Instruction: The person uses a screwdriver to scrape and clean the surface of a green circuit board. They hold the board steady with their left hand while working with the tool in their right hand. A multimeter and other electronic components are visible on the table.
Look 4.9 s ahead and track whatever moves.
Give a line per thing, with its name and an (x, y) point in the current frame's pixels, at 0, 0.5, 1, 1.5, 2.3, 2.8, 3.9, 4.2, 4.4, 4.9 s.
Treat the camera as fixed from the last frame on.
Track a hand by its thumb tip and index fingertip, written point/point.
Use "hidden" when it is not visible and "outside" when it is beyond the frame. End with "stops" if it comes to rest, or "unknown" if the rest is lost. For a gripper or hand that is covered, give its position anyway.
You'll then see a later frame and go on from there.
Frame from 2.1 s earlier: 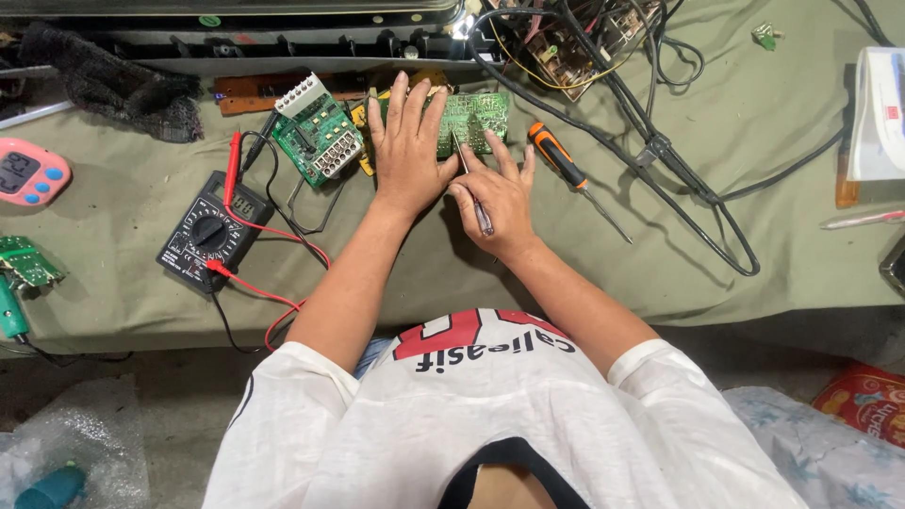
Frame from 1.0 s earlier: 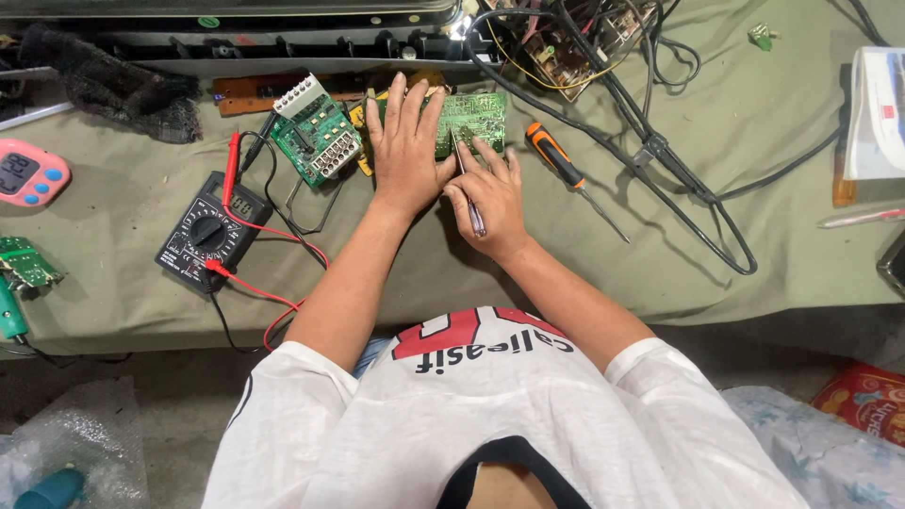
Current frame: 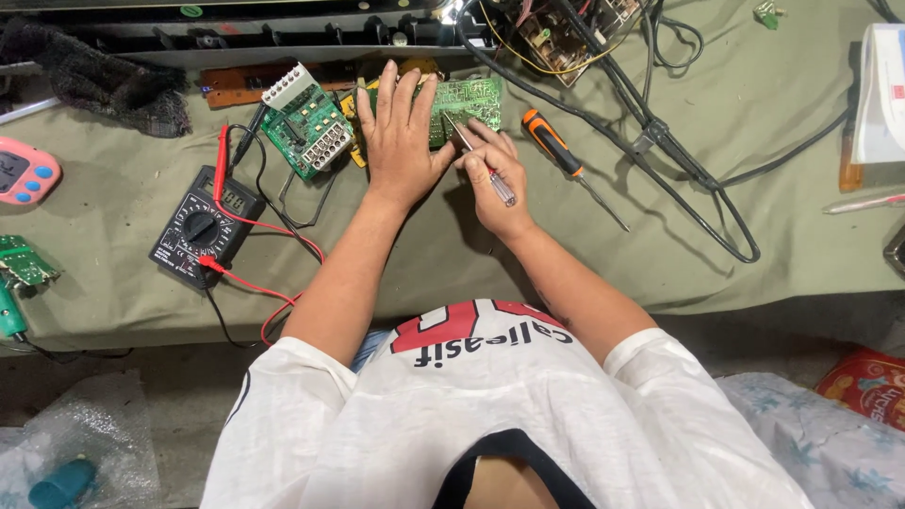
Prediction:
right hand: (467, 158)/(457, 170) (454, 172)/(452, 183) (457, 171)/(452, 181) (456, 173)/(449, 182) (458, 170)/(450, 180) (457, 172)/(450, 180) (460, 175)/(455, 183) (462, 172)/(458, 181) stops

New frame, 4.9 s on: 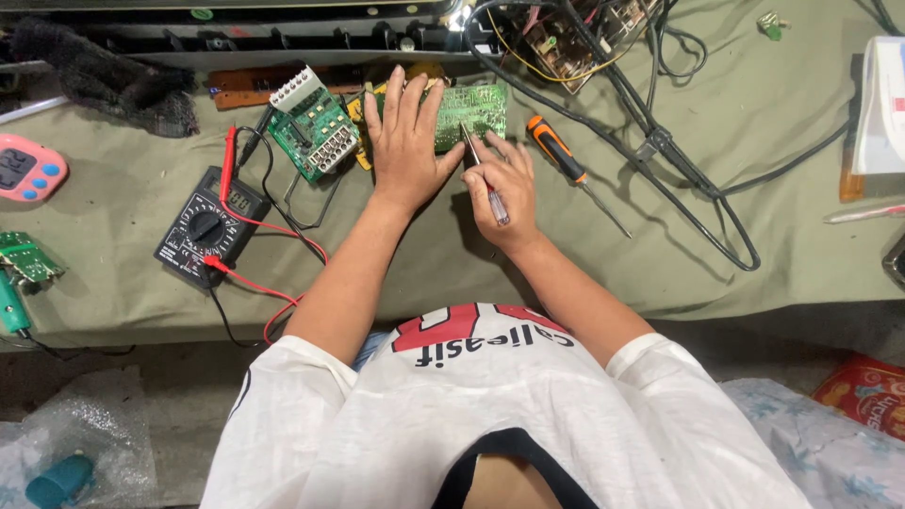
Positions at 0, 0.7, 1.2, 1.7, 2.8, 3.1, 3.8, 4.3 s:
small clear-handled screwdriver: (485, 178) (484, 182) (487, 176) (494, 178) (496, 178) (496, 177) (476, 186) (456, 183)
left hand: (465, 142)/(439, 85) (467, 141)/(440, 84) (469, 139)/(440, 83) (469, 144)/(441, 83) (464, 144)/(438, 80) (447, 153)/(411, 85) (449, 146)/(411, 82) (431, 148)/(409, 87)
right hand: (470, 174)/(466, 183) (469, 178)/(466, 188) (474, 174)/(469, 184) (477, 170)/(473, 179) (478, 170)/(474, 180) (481, 168)/(475, 178) (461, 186)/(458, 193) (440, 181)/(438, 187)

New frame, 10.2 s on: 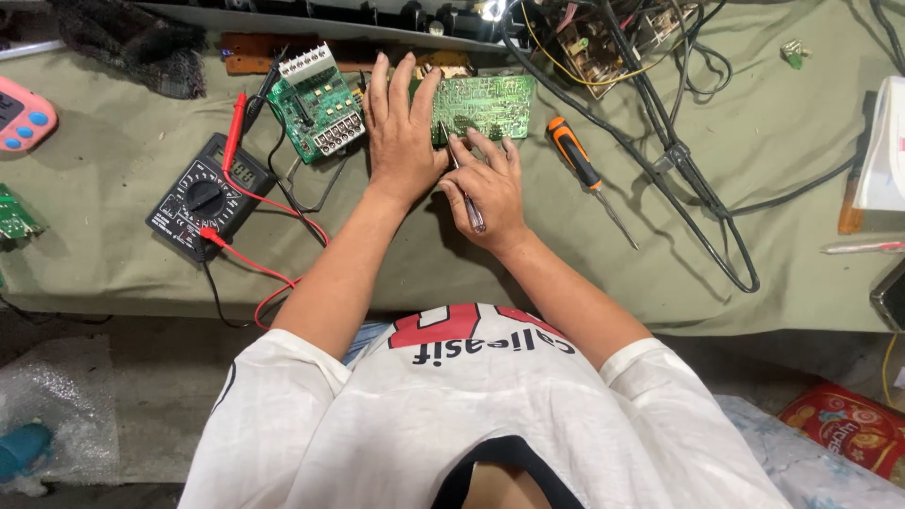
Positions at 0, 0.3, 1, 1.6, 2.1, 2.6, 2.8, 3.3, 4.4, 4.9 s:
right hand: (444, 180)/(447, 187) (444, 179)/(446, 186) (449, 180)/(450, 187) (450, 179)/(451, 187) (450, 181)/(454, 190) (447, 180)/(452, 183) (447, 177)/(453, 181) (447, 175)/(453, 181) (456, 179)/(456, 189) (462, 175)/(461, 186)

